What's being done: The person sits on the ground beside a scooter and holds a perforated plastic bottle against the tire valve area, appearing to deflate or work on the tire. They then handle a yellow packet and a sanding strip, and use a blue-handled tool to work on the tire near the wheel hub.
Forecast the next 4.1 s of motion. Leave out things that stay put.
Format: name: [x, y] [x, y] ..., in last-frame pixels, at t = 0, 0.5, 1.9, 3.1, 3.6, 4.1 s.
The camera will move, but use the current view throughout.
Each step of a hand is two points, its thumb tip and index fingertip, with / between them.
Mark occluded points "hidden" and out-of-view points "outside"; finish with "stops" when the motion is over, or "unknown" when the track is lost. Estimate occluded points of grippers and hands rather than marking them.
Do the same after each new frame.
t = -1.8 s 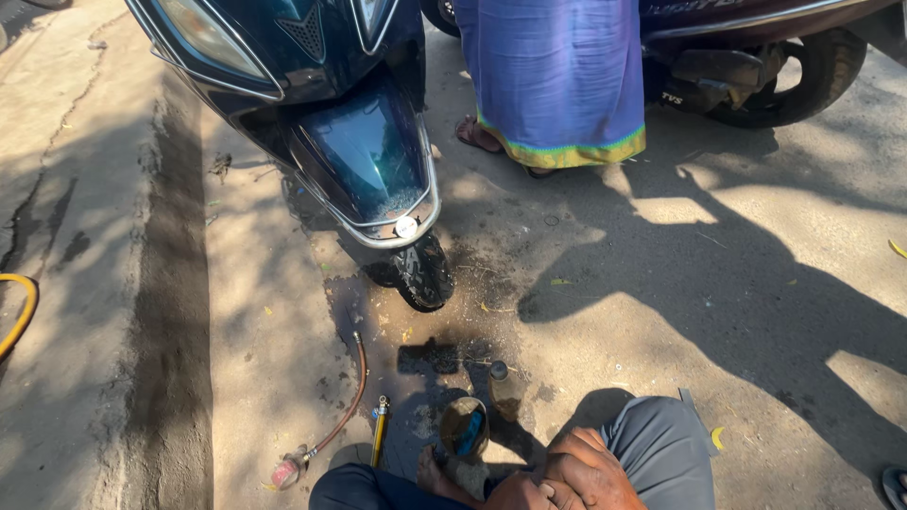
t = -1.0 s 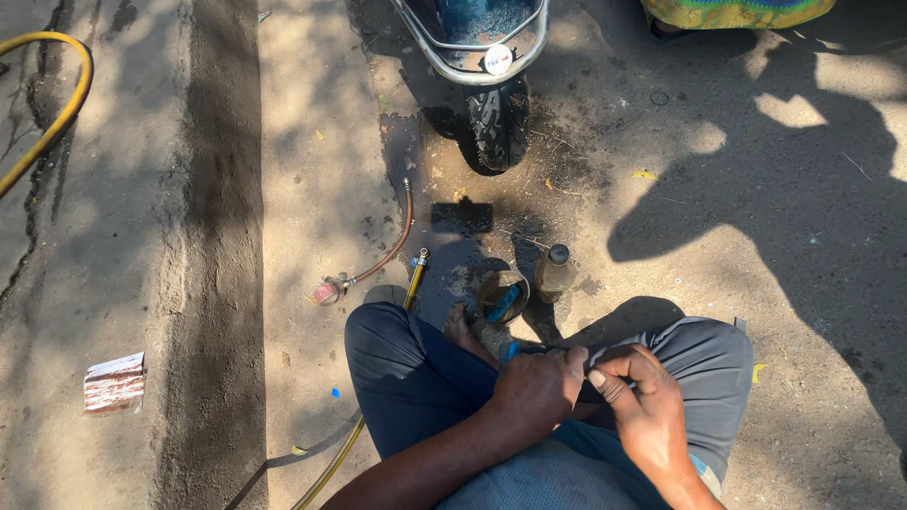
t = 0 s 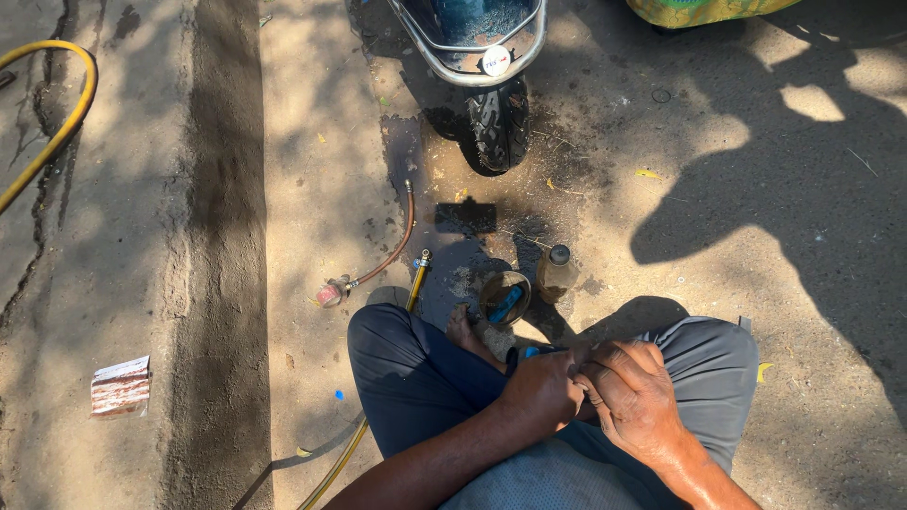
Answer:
blue T-handled plug insertion tool: [529, 354] [509, 348] [514, 348] [514, 406] [527, 401] [557, 346]
reddish-brown tire plug strip: hidden [586, 358] [594, 352] [548, 313] [553, 306] [541, 274]
left hand: [576, 398]/[576, 379] [574, 378]/[560, 358] [587, 401]/[570, 353] [571, 346]/[559, 350] [564, 329]/[566, 343] [551, 302]/[569, 291]
right hand: [570, 393]/[571, 380] [578, 369]/[592, 354] [579, 372]/[584, 335] [584, 329]/[575, 322] [592, 318]/[586, 316] [549, 358]/[552, 320]

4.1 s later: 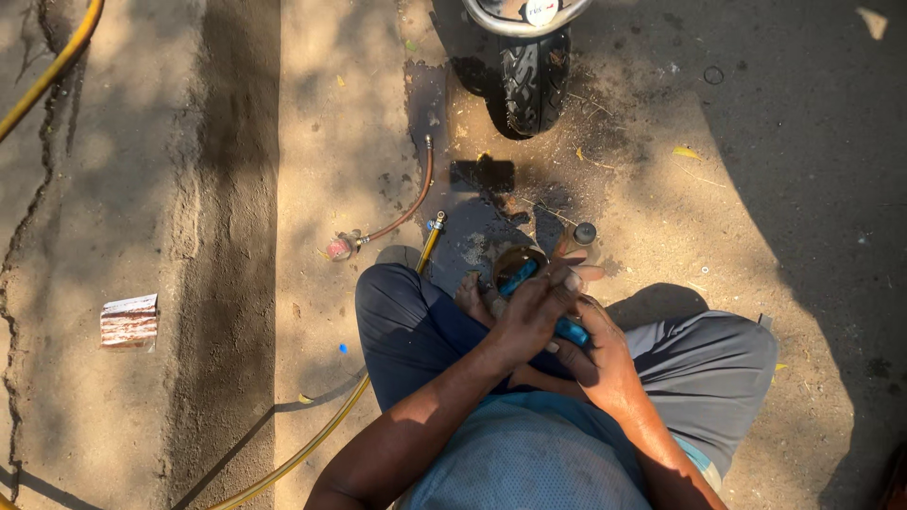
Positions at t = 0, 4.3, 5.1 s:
blue T-handled plug insertion tool: [570, 329] [700, 343] [646, 364]
reddish-brown tire plug strip: [563, 252] [760, 299] [679, 307]
right hand: [559, 339]/[567, 300] [709, 298]/[702, 293] [665, 374]/[656, 347]

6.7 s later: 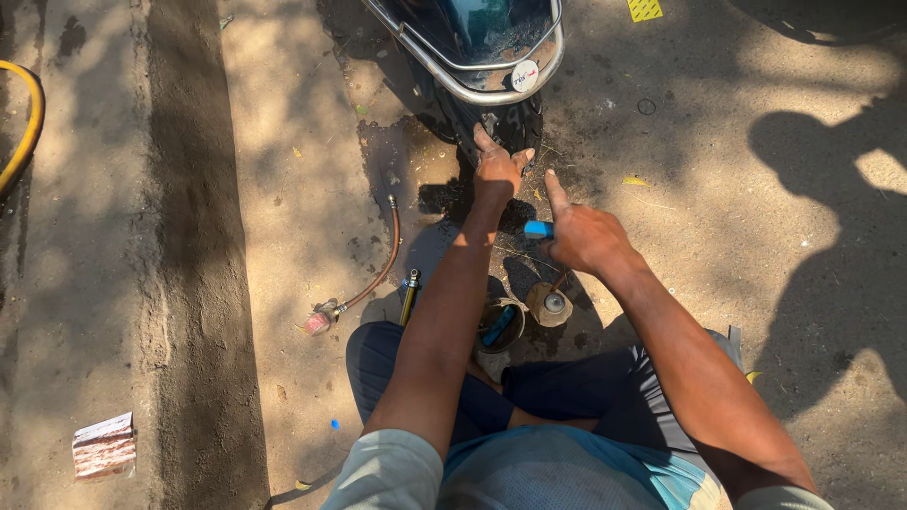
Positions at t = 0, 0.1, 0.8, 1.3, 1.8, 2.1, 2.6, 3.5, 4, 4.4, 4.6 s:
blue T-handled plug insertion tool: [540, 229] [528, 208] [583, 213] [624, 217] [618, 264] [607, 269] [606, 273] [601, 267] [626, 256] [581, 248] [557, 202]
reddish-brown tire plug strip: hidden hidden hidden hidden [563, 228] [551, 238] [551, 243] [557, 227] [584, 205] [519, 217] [506, 176]
dirty plastic bottle with black cap: [550, 303] [550, 303] [550, 303] [550, 303] [550, 303] [550, 303] [550, 303] [550, 303] [507, 266] [452, 259] [448, 268]
teal scooter's front wheel: [503, 130] [503, 129] [514, 124] [504, 123] [504, 123] [503, 128] [499, 131] [500, 130] [488, 142] stops
left hand: [527, 147]/[467, 112] [521, 147]/[466, 111] [556, 100]/[515, 115] [554, 105]/[496, 101] [536, 129]/[472, 114] [533, 127]/[468, 112] [530, 128]/[469, 110] [534, 152]/[474, 135] [527, 234]/[522, 251] [456, 216]/[451, 231] [466, 230]/[455, 232]
right hand: [551, 253]/[559, 176] [540, 224]/[538, 143] [542, 213]/[570, 157] [641, 171]/[647, 167] [623, 242]/[620, 244] [614, 253]/[612, 254] [616, 262]/[611, 263] [601, 265]/[606, 261] [627, 252]/[633, 243] [575, 239]/[574, 225] [541, 211]/[546, 189]

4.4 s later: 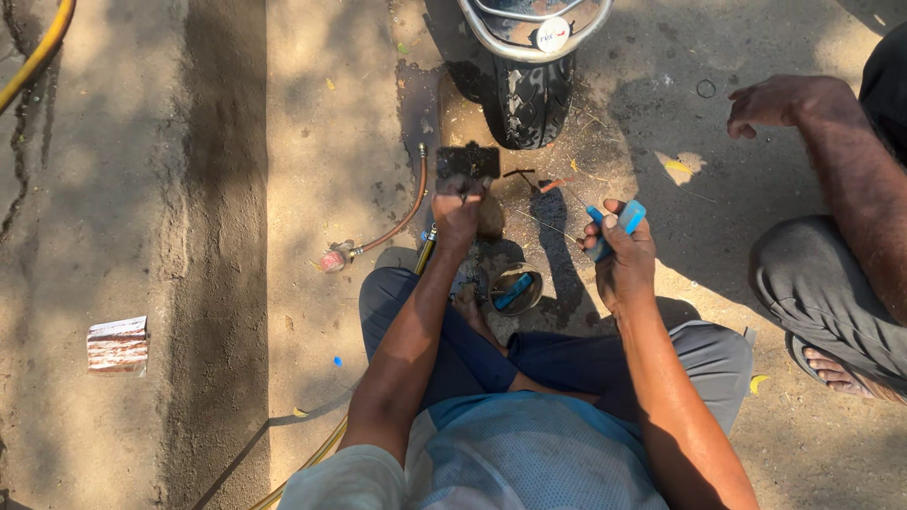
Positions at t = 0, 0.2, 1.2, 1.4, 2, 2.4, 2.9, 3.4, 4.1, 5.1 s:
blue T-handled plug insertion tool: [611, 227] [595, 176] [588, 205] [600, 224] [626, 250] [635, 253] [663, 302] [650, 304] [612, 318] [641, 246]
reddish-brown tire plug strip: [553, 186] [546, 140] [570, 132] [583, 138] [594, 164] [592, 162] [625, 190] [615, 200] [574, 230] [593, 185]
dirty plastic bottle with black cap: [483, 214] [477, 223] [467, 224] stops
left hand: [487, 175]/[478, 190] [495, 191]/[482, 192] [543, 142]/[545, 124] [557, 164]/[560, 122] [492, 48]/[480, 68] [490, 116]/[479, 124] [596, 215]/[588, 208] [582, 242]/[584, 217] [561, 254]/[545, 236] [478, 165]/[487, 162]
right hand: [607, 216]/[607, 202] [576, 182]/[585, 160] [570, 215]/[581, 177] [583, 232]/[597, 193] [599, 253]/[617, 220] [605, 256]/[626, 222] [634, 285]/[653, 262] [624, 288]/[645, 271] [591, 305]/[608, 292] [621, 244]/[635, 224]

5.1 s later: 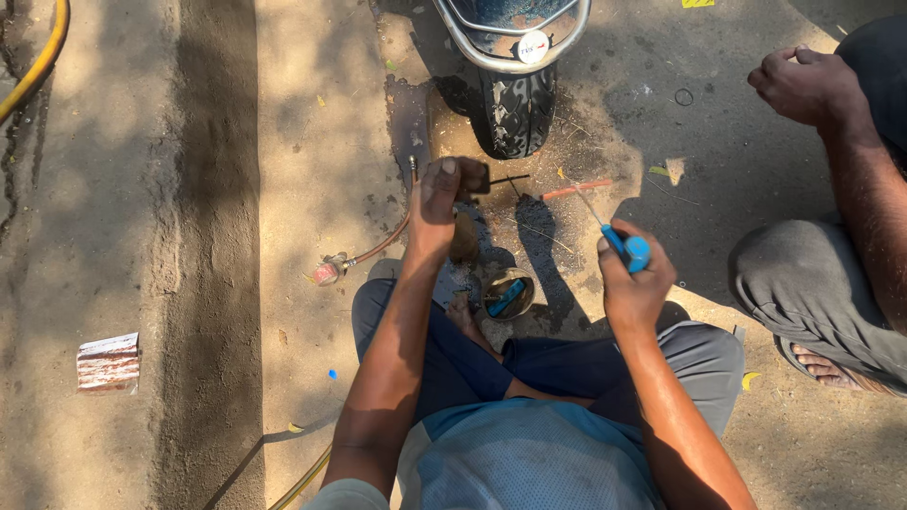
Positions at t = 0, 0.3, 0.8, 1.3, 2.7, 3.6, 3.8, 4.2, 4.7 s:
blue T-handled plug insertion tool: [624, 245] [566, 162] [563, 164] [559, 164] [544, 167] [543, 165] [543, 165] [521, 173] [517, 176]
reddish-brown tire plug strip: [575, 188] [537, 118] [534, 115] [533, 114] [533, 116] [533, 114] [533, 114] [525, 119] [525, 119]
left hand: [464, 172]/[473, 169] [531, 144]/[467, 79] [546, 136]/[508, 92] [543, 139]/[491, 82] [525, 121]/[524, 124] [427, 305]/[403, 284] [429, 294]/[408, 278] stops
right hand: [605, 243]/[617, 224] [556, 169]/[563, 146] [554, 169]/[558, 147] [551, 169]/[556, 149] [539, 174]/[549, 149] [537, 171]/[548, 150] [536, 169]/[548, 151] [512, 184]/[534, 154] [511, 187]/[531, 154]

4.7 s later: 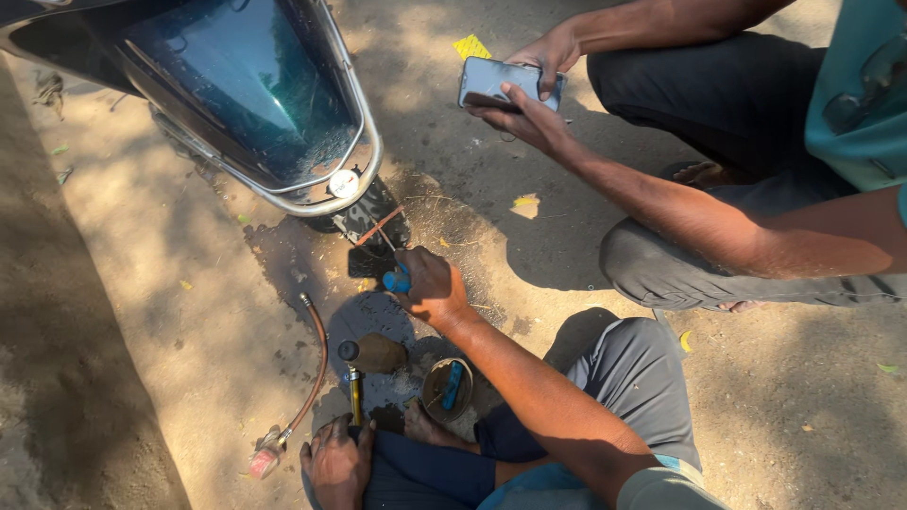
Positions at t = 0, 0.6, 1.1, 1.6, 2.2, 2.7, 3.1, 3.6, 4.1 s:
blue T-handled plug insertion tool: [398, 276] [398, 274] [410, 261] [406, 251] [401, 243] stops
left hand: [371, 426]/[345, 416] [370, 427]/[346, 420] [270, 317]/[264, 305] [290, 156]/[305, 142] [303, 139]/[292, 133] [309, 141]/[305, 132] [302, 133]/[303, 125] [303, 133]/[311, 123] [305, 134]/[323, 126]
right hand: [398, 288]/[400, 253] [398, 289]/[402, 251] [405, 269]/[407, 239] [396, 254]/[403, 235] [392, 242]/[397, 231] [384, 252]/[396, 235] [388, 242]/[397, 235] [385, 238]/[386, 220] [384, 239]/[385, 219]

